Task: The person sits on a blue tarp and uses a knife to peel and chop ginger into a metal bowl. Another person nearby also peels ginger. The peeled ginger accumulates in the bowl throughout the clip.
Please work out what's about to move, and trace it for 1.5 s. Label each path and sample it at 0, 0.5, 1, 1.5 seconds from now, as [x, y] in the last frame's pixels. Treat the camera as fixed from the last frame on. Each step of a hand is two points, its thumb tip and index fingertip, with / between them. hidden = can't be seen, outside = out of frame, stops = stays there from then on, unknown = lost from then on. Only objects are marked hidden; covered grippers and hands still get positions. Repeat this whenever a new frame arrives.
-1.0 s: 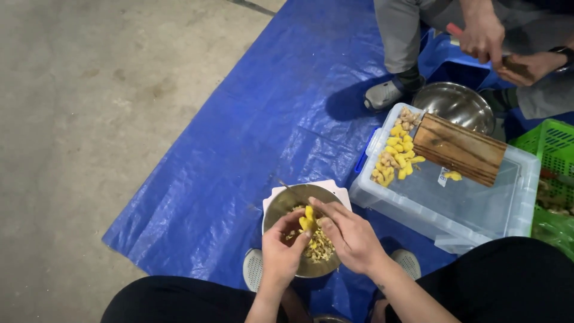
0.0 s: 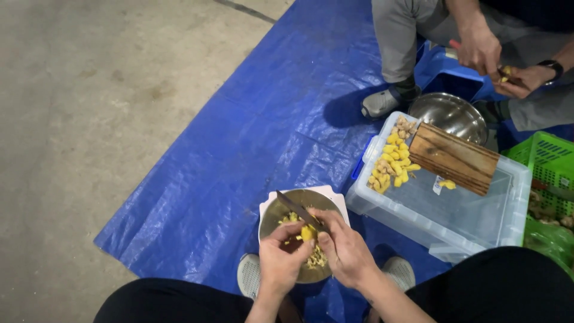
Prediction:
kitchen knife: [302, 213] [300, 215] [313, 210] [312, 230]
peeled yellow ginger piece: [308, 233] [306, 236] [292, 218] [291, 218]
left hand: [315, 240]/[308, 224] [311, 243]/[305, 228] [286, 229]/[283, 212] [290, 228]/[284, 217]
right hand: [321, 232]/[311, 211] [318, 230]/[314, 219] [322, 230]/[324, 219] [316, 240]/[313, 220]

